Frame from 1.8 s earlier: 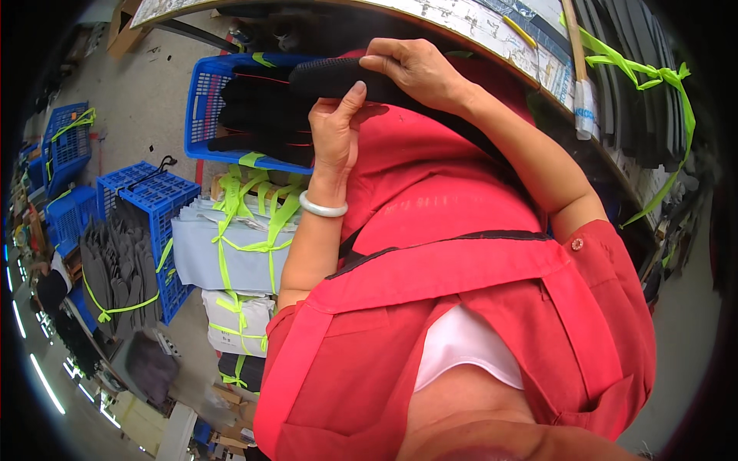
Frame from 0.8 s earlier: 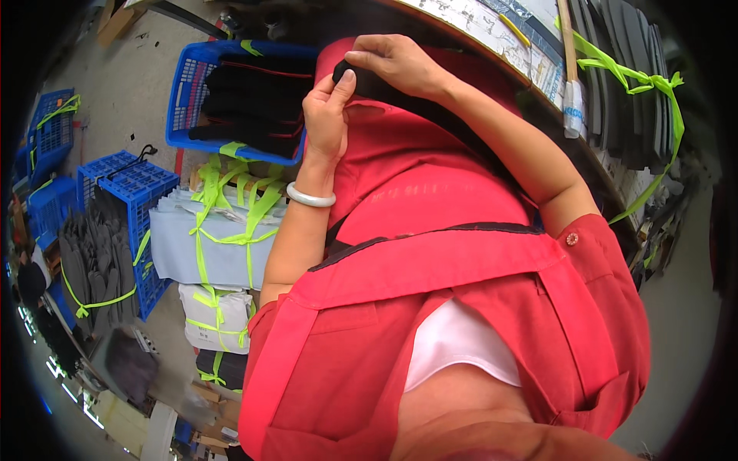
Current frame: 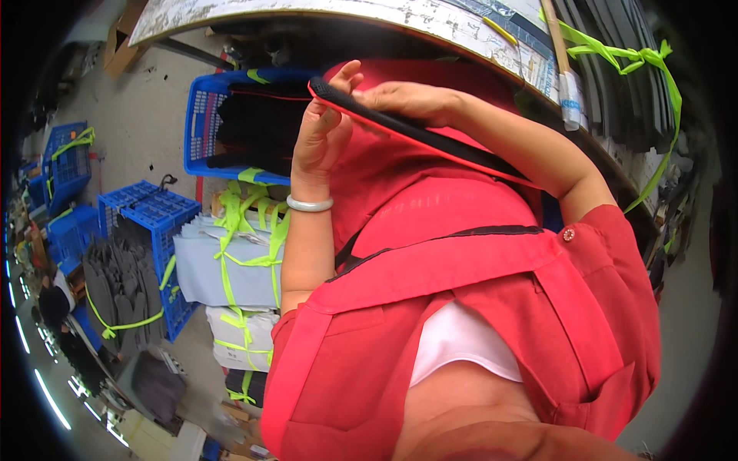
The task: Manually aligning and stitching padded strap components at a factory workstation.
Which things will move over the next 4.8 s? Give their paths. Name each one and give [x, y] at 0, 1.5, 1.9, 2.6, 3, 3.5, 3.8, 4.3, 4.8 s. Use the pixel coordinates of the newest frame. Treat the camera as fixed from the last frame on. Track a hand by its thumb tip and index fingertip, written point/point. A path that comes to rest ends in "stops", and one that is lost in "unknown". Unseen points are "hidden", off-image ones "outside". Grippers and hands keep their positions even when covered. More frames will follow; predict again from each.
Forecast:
black and red padded strap: [421, 134] [331, 116] [345, 129] [349, 124] [357, 123] [348, 142] [358, 129] stops
yellow-handled awl with string: [499, 31] [386, 81] [387, 85] [389, 89] [389, 96] [390, 104] [389, 109] [393, 117] [391, 122]
left hand: [333, 100]/[344, 83] [346, 83]/[349, 73] [353, 86]/[354, 81] [369, 108]/[371, 93] [378, 117]/[381, 107] [370, 122]/[371, 110] [378, 132]/[381, 117] [380, 136]/[383, 123] [377, 137]/[381, 127]
right hand: [355, 96]/[350, 121] [394, 90]/[383, 82] [392, 89]/[374, 104] [400, 97]/[392, 93] [416, 88]/[407, 100] [399, 109]/[394, 104] [401, 114]/[401, 108] [408, 120]/[404, 116] [395, 122]/[397, 135]

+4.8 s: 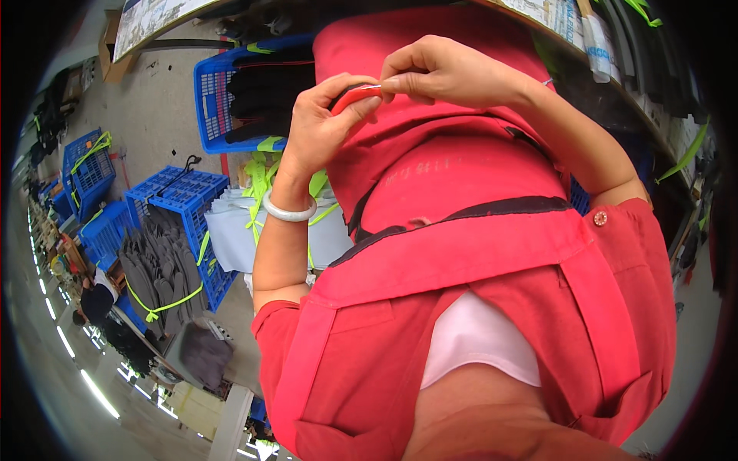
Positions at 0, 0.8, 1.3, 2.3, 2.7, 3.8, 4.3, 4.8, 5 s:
black and red padded strap: [354, 99] [341, 121] [361, 113] [347, 105] [357, 84] [275, 85] [246, 63] [266, 71] [259, 66]
yellow-handled awl with string: [377, 86] [385, 76] [384, 99] [377, 81] [415, 39] outside stops
left hand: [372, 101]/[376, 89] [362, 100]/[366, 91] [381, 113]/[383, 101] [370, 98]/[370, 84] [387, 89]/[346, 27] [248, 49]/[266, 47] [329, 87]/[340, 84] [317, 76]/[318, 70] [336, 78]/[339, 70]
right hand: [384, 85]/[392, 97] [400, 80]/[400, 79] [398, 96]/[400, 89] [387, 72]/[385, 78] outside [322, 96]/[334, 106] [337, 97]/[345, 95] [333, 88]/[350, 82] [343, 74]/[362, 63]

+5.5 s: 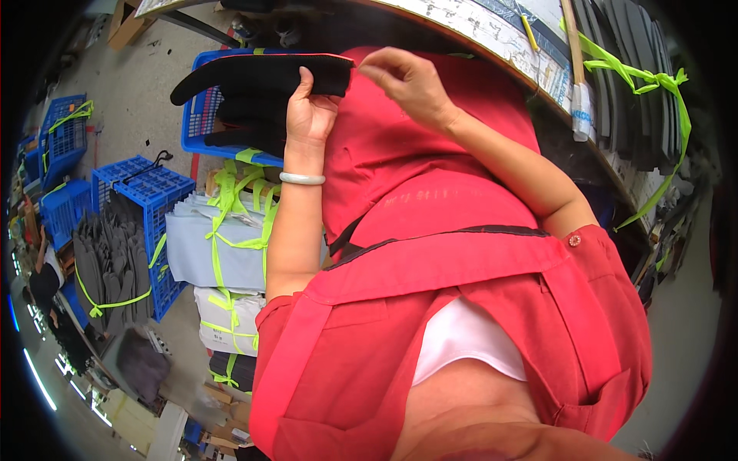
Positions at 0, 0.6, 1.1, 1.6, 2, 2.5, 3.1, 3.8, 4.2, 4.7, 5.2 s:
black and red padded strap: [265, 75] [272, 74] [275, 72] [297, 83] [307, 105] [303, 116] [279, 76] [273, 77] [287, 47] outside outside
left hand: [300, 68]/[320, 60] [299, 67]/[322, 59] [320, 65]/[344, 55] [314, 70]/[330, 64] [217, 112]/[229, 105] [214, 121]/[224, 116] [343, 93]/[347, 84] [362, 113]/[358, 98] [376, 118]/[378, 115] outside outside
right hand: [366, 73]/[366, 67] [362, 83]/[350, 68] [370, 69]/[363, 60] [388, 84]/[382, 85] [389, 103]/[382, 96] [391, 115]/[381, 116] [361, 95]/[366, 99] [362, 100]/[368, 103] [371, 83]/[372, 77] [426, 23]/[431, 30] [417, 29]/[418, 30]

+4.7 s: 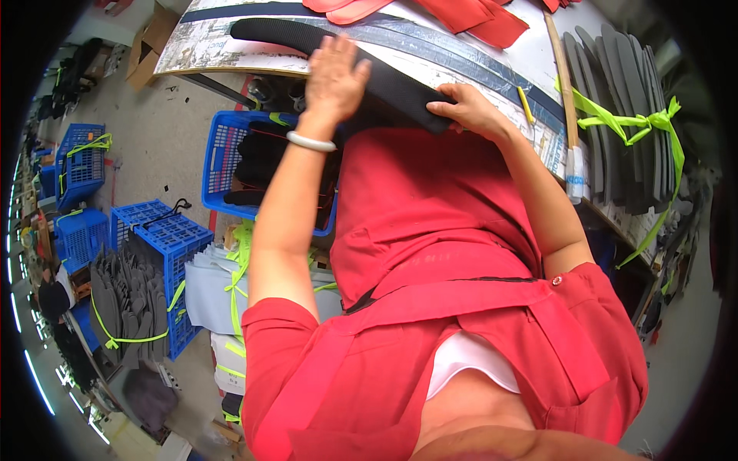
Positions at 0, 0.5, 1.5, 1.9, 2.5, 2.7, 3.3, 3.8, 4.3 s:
black and red padded strap: [363, 67] [337, 68] hidden hidden hidden hidden hidden hidden hidden
red and black strap sleeve: [455, 12] [455, 12] [455, 12] outside [440, 132] [426, 133] [427, 137] [435, 121] [421, 94]
gray foam padding strip: hidden hidden hidden hidden hidden hidden [597, 193] [505, 213] [460, 154]
left hand: [370, 65]/[350, 38] [242, 42]/[210, 43] [345, 190]/[352, 191] [318, 189]/[321, 183] [333, 60]/[343, 56] [344, 64]/[348, 60] [347, 64]/[353, 58] [338, 61]/[355, 63] [304, 75]/[337, 60]
right hand: [429, 108]/[434, 112] [421, 116]/[422, 114] [389, 158]/[382, 150] [454, 14]/[463, 12] [520, 210]/[515, 207] [577, 178]/[575, 169] [603, 206]/[616, 186] [609, 286]/[604, 287] [521, 198]/[510, 174]

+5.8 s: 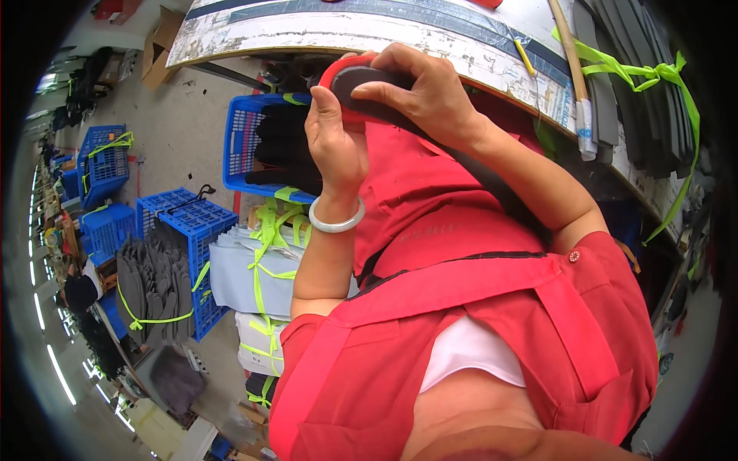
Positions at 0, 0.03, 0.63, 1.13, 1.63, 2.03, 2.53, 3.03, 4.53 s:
red and black strap sleeve: [352, 66] [352, 67] [368, 86] [428, 103] [427, 112] [396, 97] [369, 96] [268, 96] [342, 108]
gray foam padding strip: [467, 159] [467, 160] [465, 163] [451, 174] [453, 179] [457, 171] [461, 161] [448, 158] [463, 187]
left hand: [305, 92]/[345, 61] [306, 92]/[346, 61] [341, 92]/[358, 86] [365, 138]/[371, 129] [361, 149]/[373, 142] [338, 125]/[340, 120] [376, 132]/[383, 141] [338, 77]/[368, 57] [367, 98]/[375, 90]
right hand: [362, 92]/[374, 72] [362, 94]/[374, 73] [372, 112]/[381, 98] [367, 152]/[388, 137] [367, 164]/[378, 150] [381, 132]/[381, 118] [384, 108]/[384, 96] [357, 77]/[337, 34] [404, 155]/[385, 133]

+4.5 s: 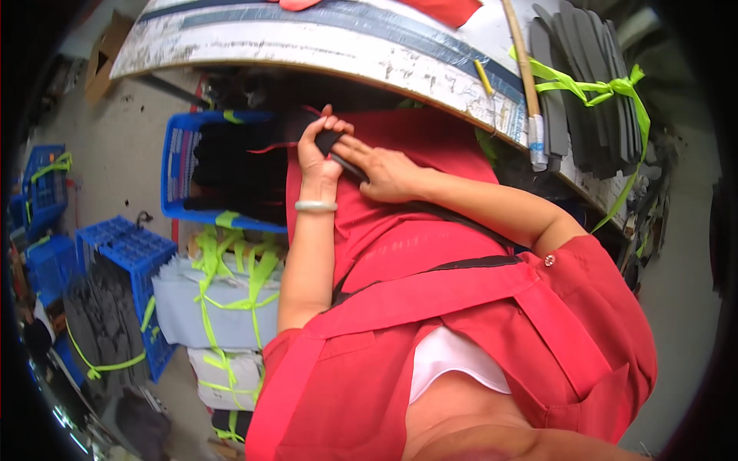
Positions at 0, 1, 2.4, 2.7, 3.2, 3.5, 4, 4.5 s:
red and black strap sleeve: [294, 129] [282, 118] [279, 117] [276, 117] [281, 114] [288, 115] stops
gray foam padding strip: [421, 207] [363, 166] [343, 155] [341, 157] [408, 191] [400, 182] stops
right hand: [360, 177]/[340, 155] [367, 171]/[349, 152] [354, 158]/[343, 148] [356, 165]/[330, 142] [357, 167]/[335, 148] [360, 160]/[331, 137] [355, 161]/[335, 144] [353, 164]/[334, 147]

